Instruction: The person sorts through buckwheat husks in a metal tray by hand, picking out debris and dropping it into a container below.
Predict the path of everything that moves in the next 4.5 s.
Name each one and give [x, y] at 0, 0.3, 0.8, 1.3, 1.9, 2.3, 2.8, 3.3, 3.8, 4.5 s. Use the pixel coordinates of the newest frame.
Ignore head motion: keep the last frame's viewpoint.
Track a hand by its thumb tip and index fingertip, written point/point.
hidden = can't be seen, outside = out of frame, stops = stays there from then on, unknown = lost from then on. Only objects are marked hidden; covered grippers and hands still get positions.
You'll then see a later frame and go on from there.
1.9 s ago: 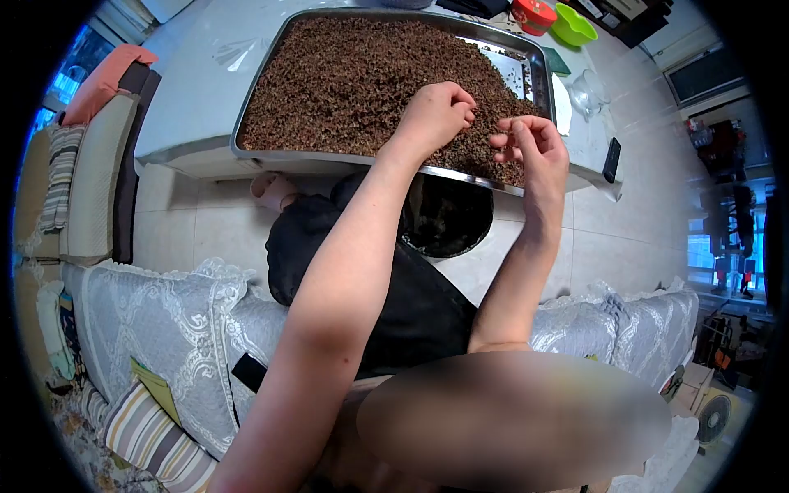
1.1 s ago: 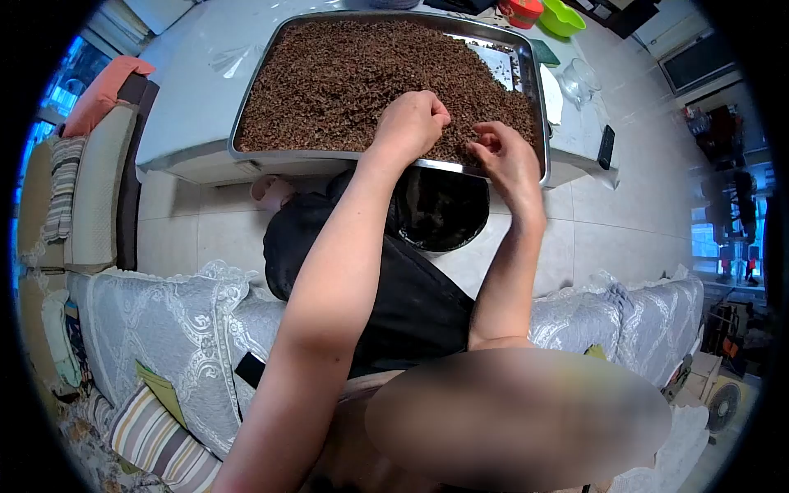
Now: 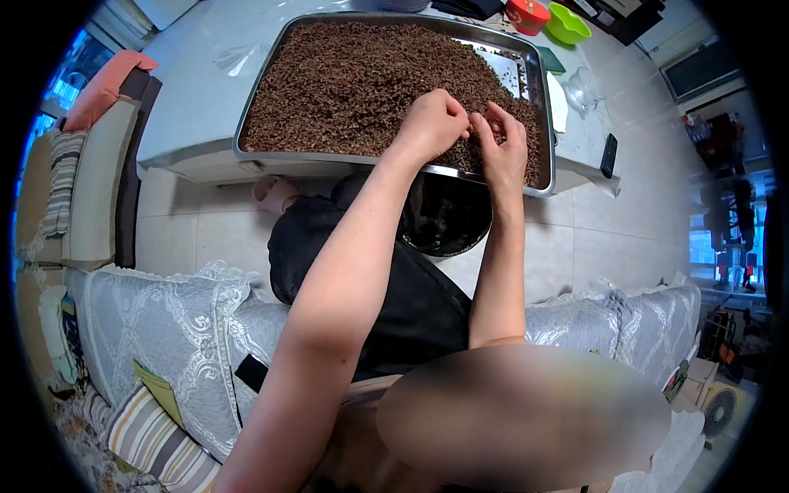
small pinch of brown husks and debris: [471, 120] [480, 121] [479, 121] [481, 120] [474, 117] [482, 117] [493, 118] [499, 120] [490, 110] [489, 110]
left hand: [462, 116]/[457, 117] [474, 128]/[465, 128] [473, 125]/[465, 126] [479, 120]/[477, 124] [471, 117]/[465, 118] [475, 123]/[469, 117] [489, 116]/[482, 125] [484, 118]/[476, 123] [476, 110]/[480, 113] [481, 111]/[477, 115]
right hand: [484, 117]/[491, 108] [488, 117]/[484, 120] [487, 117]/[482, 116] [492, 116]/[484, 116] [497, 114]/[495, 107] [492, 120]/[486, 118] [500, 111]/[489, 111] [510, 109]/[497, 115] [498, 115]/[497, 105] [499, 115]/[496, 103]

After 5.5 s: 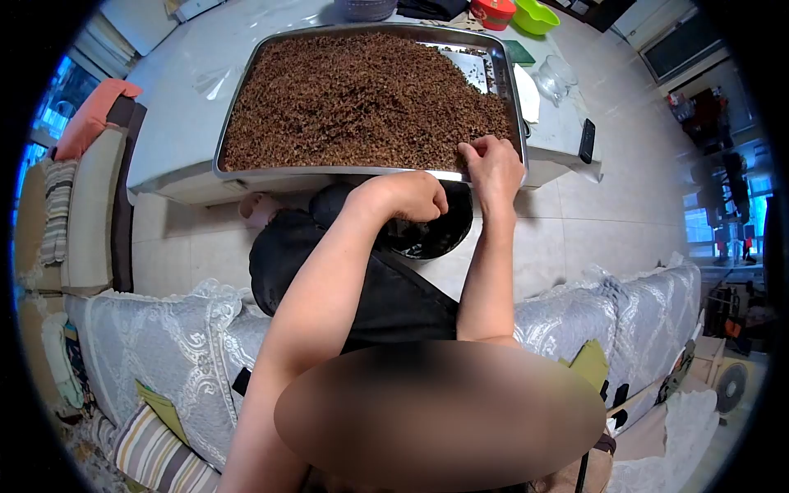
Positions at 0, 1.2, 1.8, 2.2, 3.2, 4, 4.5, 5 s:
small pinch of brown husks and debris: [445, 211] [448, 123] [437, 111] [440, 109] [426, 154] [442, 130] [431, 101] [437, 104]
left hand: [434, 214]/[442, 209] [417, 110]/[423, 106] [436, 115]/[445, 120] [440, 118]/[440, 119] [408, 99]/[411, 88] [383, 103]/[379, 90] [373, 96]/[372, 86] [381, 91]/[384, 82]
right hand: [469, 146]/[479, 150] [452, 121]/[451, 119] [447, 110]/[448, 104] [452, 107]/[451, 104] [435, 159]/[430, 154] [447, 137]/[449, 124] [439, 107]/[434, 97] [439, 104]/[442, 101]

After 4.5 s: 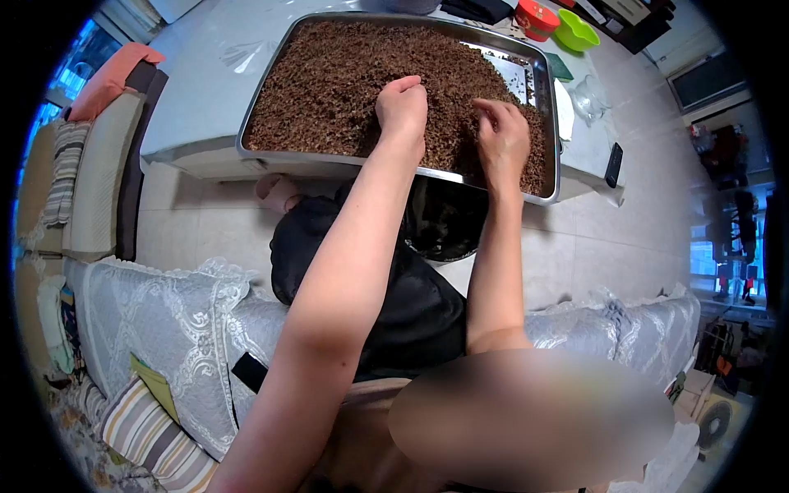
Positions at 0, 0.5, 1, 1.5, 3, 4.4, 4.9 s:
left hand: [418, 93]/[418, 81] [428, 89]/[431, 80] [470, 102]/[473, 103] [469, 111]/[471, 116] [471, 99]/[477, 111] [464, 105]/[468, 115] [473, 118]/[478, 131]
right hand: [484, 114]/[480, 103] [485, 111]/[488, 108] [474, 112]/[479, 104] [478, 114]/[478, 107] [507, 106]/[508, 106] [476, 117]/[479, 122] [478, 118]/[477, 123]

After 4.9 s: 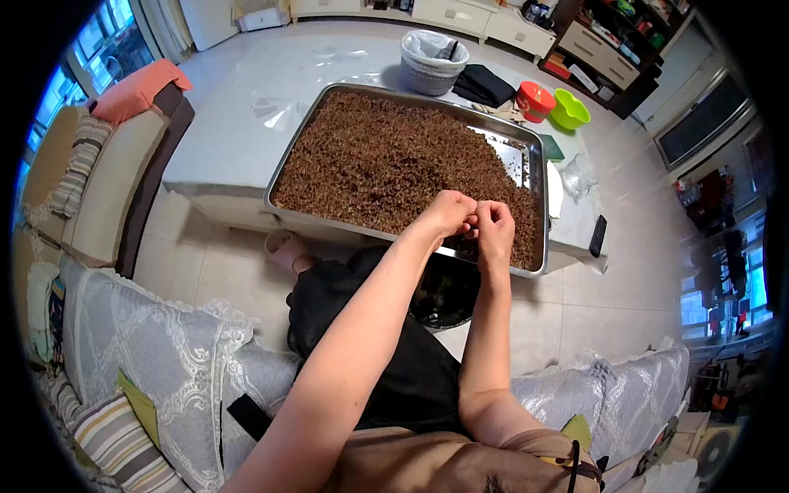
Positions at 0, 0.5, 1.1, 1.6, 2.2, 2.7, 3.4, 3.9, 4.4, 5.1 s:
small pinch of brown husks and debris: [477, 206] [482, 200] [492, 204] [471, 256] [470, 200] [467, 203] [487, 195] [476, 193] [494, 200] [460, 200]
left hand: [477, 203]/[480, 214] [480, 198]/[477, 209] [454, 179]/[459, 178] [458, 188]/[466, 184] [476, 193]/[485, 199] [472, 197]/[479, 203] [479, 194]/[479, 209] [477, 196]/[474, 209] [467, 195]/[479, 193] [462, 186]/[472, 185]
right hand: [481, 202]/[480, 207] [488, 199]/[482, 200] [503, 199]/[500, 204] [474, 259]/[477, 257] [463, 205]/[468, 204] [461, 209]/[465, 204] [490, 195]/[485, 198] [484, 194]/[475, 188] [504, 198]/[497, 196] [458, 209]/[469, 206]

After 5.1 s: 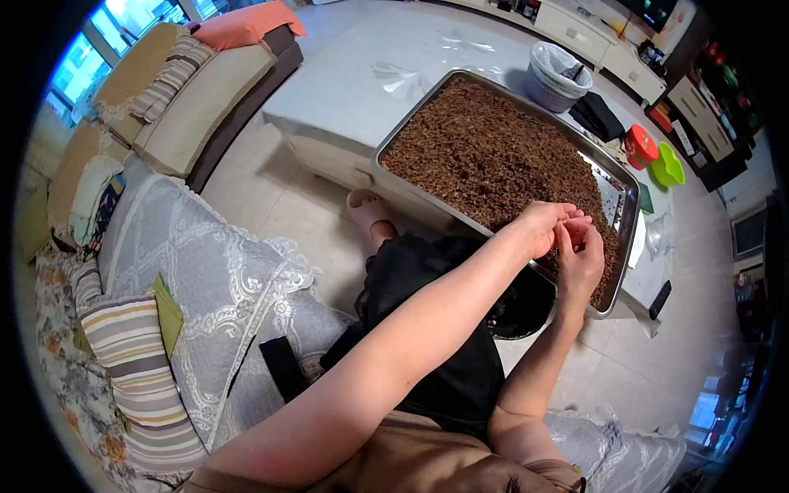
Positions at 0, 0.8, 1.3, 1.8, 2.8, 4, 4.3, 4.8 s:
small pinch of brown husks and debris: [563, 221] [583, 223] [581, 242] [563, 273] [588, 234] [590, 245] [563, 239] [558, 238]
left hand: [567, 208]/[575, 210] [579, 221]/[578, 227] [552, 198]/[554, 195] [554, 187]/[554, 191] [570, 204]/[568, 204] [557, 198]/[554, 207] [547, 174]/[562, 198] [557, 212]/[562, 197]
right hand: [562, 228]/[571, 229] [583, 226]/[581, 225] [585, 249]/[580, 245] [565, 274]/[566, 273] [591, 234]/[588, 236] [589, 248]/[596, 246] [564, 241]/[571, 238] [561, 246]/[565, 237]

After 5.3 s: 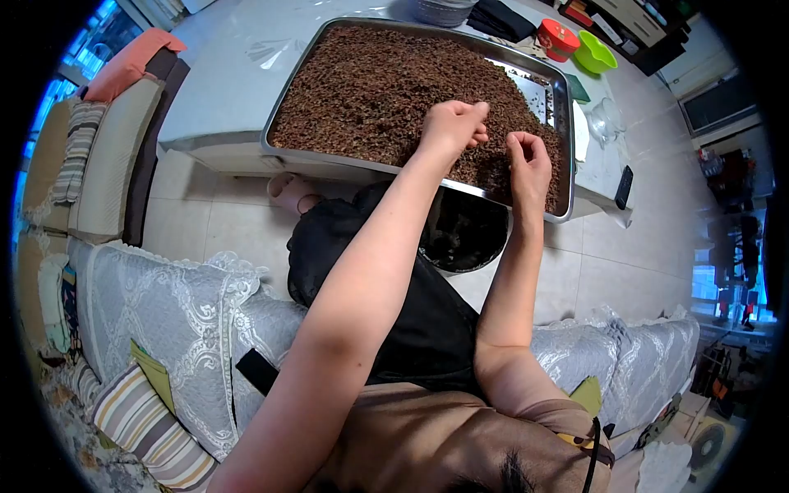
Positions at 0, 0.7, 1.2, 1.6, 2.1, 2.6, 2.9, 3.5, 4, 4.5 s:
small pinch of brown husks and debris: [510, 136] [501, 129] [496, 182] [479, 133] [492, 127] [502, 168] [506, 179] [504, 143] [495, 130] [506, 137]
left hand: [485, 106]/[484, 120] [484, 118]/[492, 122] [474, 113]/[486, 107] [483, 117]/[495, 110] [489, 123]/[491, 127] [459, 112]/[463, 106] [472, 110]/[477, 96] [461, 109]/[465, 101] [492, 123]/[495, 125] [497, 142]/[497, 142]
right hand: [511, 136]/[512, 139] [518, 131]/[510, 131] [500, 186]/[501, 181] [481, 136]/[494, 135] [492, 134]/[499, 136] [506, 171]/[506, 172] [511, 182]/[515, 178] [507, 145]/[509, 143] [500, 136]/[497, 132] [517, 134]/[515, 135]

